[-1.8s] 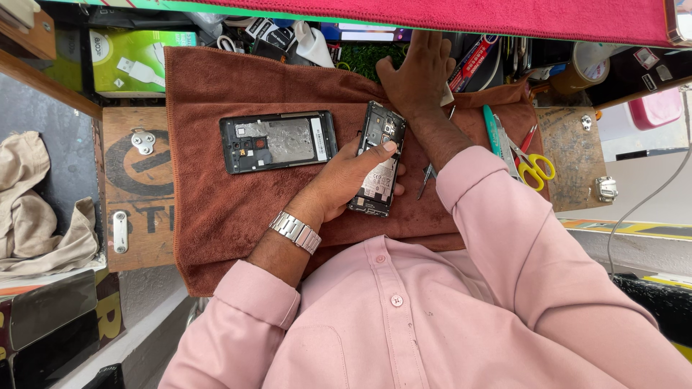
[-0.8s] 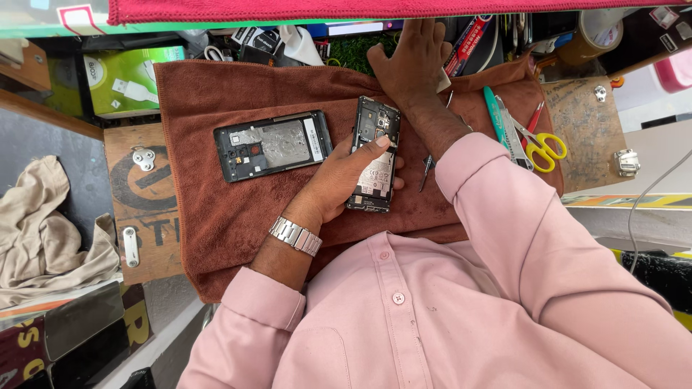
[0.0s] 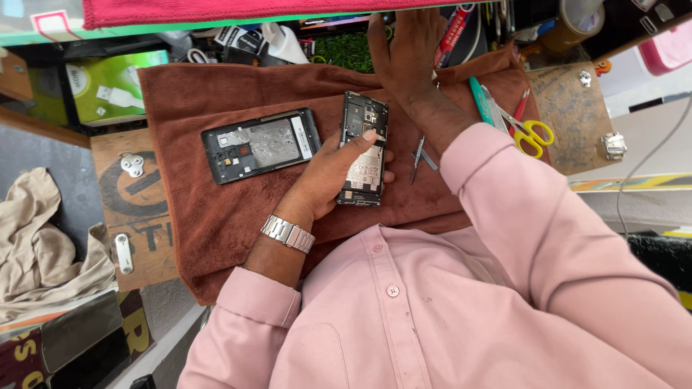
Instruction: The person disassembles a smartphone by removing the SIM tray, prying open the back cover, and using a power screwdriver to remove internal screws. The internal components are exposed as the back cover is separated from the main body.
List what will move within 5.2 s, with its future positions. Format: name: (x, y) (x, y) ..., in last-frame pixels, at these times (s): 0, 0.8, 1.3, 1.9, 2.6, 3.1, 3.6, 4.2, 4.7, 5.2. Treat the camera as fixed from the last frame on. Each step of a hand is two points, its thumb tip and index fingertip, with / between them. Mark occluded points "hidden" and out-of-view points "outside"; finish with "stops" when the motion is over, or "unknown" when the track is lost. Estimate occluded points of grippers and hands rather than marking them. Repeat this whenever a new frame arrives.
opened smartphone body: (362, 149) (369, 151) (379, 163) (380, 157) (380, 156) (377, 158) (376, 154) (367, 173) (363, 163) (353, 155)
gray power screwdriver: hidden hidden hidden hidden hidden hidden hidden hidden (501, 78) (452, 181)
left hand: (370, 130)/(379, 135) (343, 116)/(389, 137) (378, 154)/(388, 149) (375, 154)/(388, 147) (372, 153)/(391, 148) (375, 146)/(390, 145) (374, 144)/(390, 148) (366, 156)/(378, 156) (362, 152)/(377, 148) (344, 135)/(366, 136)
right hand: (375, 19)/outside (434, 169)/(440, 154) (431, 165)/(429, 151) (462, 150)/(459, 140) (470, 142)/(471, 134) (514, 66)/(515, 57) unknown

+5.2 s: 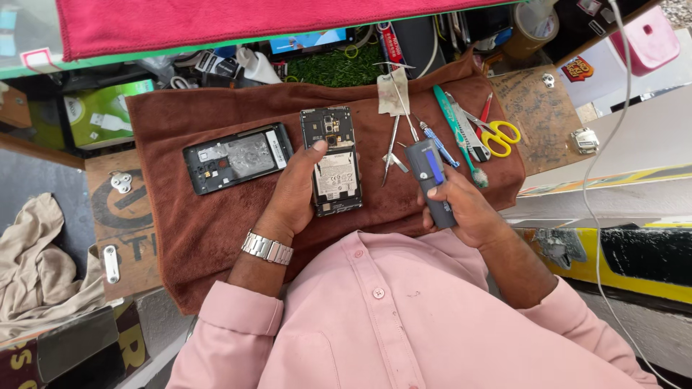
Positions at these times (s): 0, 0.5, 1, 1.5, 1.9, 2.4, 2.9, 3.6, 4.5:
opened smartphone body: (331, 161) (330, 154) (332, 156) (319, 153) (298, 158) (304, 158) stops
gray power screwdriver: (430, 182) (412, 195) (436, 178) (433, 199) (389, 217) (379, 222) stops
left hand: (320, 142)/(343, 142) (276, 130)/(341, 125) (278, 131)/(340, 126) (256, 134)/(323, 119) (235, 137)/(301, 114) (238, 142)/(309, 117) (240, 141)/(313, 121) stops
right hand: (436, 191)/(424, 178) (437, 202)/(401, 206) (454, 180)/(420, 190) (455, 200)/(420, 209) (393, 212)/(384, 214) (378, 234)/(374, 211) stops

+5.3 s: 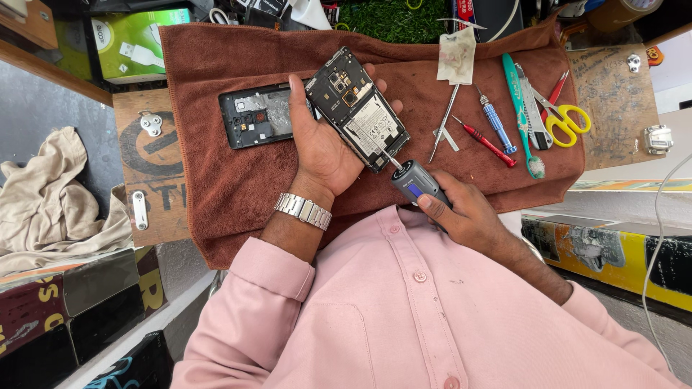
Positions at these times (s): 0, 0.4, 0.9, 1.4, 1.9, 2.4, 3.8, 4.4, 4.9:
opened smartphone body: (357, 109) (358, 110) (387, 149) (392, 145) stops
gray power screwdriver: (422, 190) (427, 190) (450, 179) (458, 188) (461, 221) (485, 260) (497, 261) (515, 291) (485, 66)
left hand: (286, 82)/(368, 67) (287, 82)/(371, 68) (402, 113)/(396, 105) (425, 101)/(429, 100) (388, 100)/(401, 104) (159, 18)/(199, 43) (423, 104)/(442, 108) (226, 116)/(267, 165) (269, 41)/(311, 91)
right hand: (422, 199)/(420, 191) (428, 193)/(423, 194) (435, 209)/(440, 177) (440, 220)/(446, 179) (454, 268)/(442, 206) (491, 303)/(447, 256) (526, 294)/(453, 265) (565, 303)/(483, 311) (473, 88)/(478, 69)

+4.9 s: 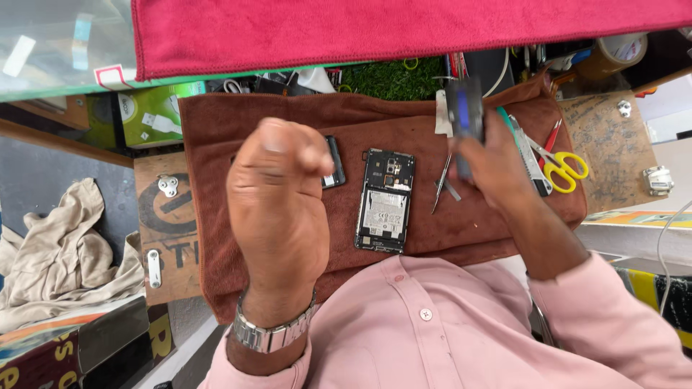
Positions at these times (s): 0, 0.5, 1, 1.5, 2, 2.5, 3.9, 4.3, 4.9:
stained white tissue: (442, 112) (442, 112) (456, 95) (474, 62) (400, 193) (436, 189) (321, 187) (339, 187) (355, 183)
translucent white plastic bottle: hidden hidden hidden hidden hidden hidden (548, 100) outside outside
left hand: (271, 140)/(306, 171) (402, 213)/(395, 215) (256, 234)/(239, 239) (240, 223)/(221, 236) (398, 203)/(394, 194) (383, 206)/(399, 177) (356, 186)/(353, 186) (363, 184)/(358, 184) (347, 172)/(348, 177)
right hand: (456, 140)/(459, 122) (429, 103)/(439, 76) (444, 101)/(455, 71) (449, 83)/(453, 75) (410, 222)/(416, 211) (424, 198)/(426, 193) (566, 11)/(548, 18) outside outside

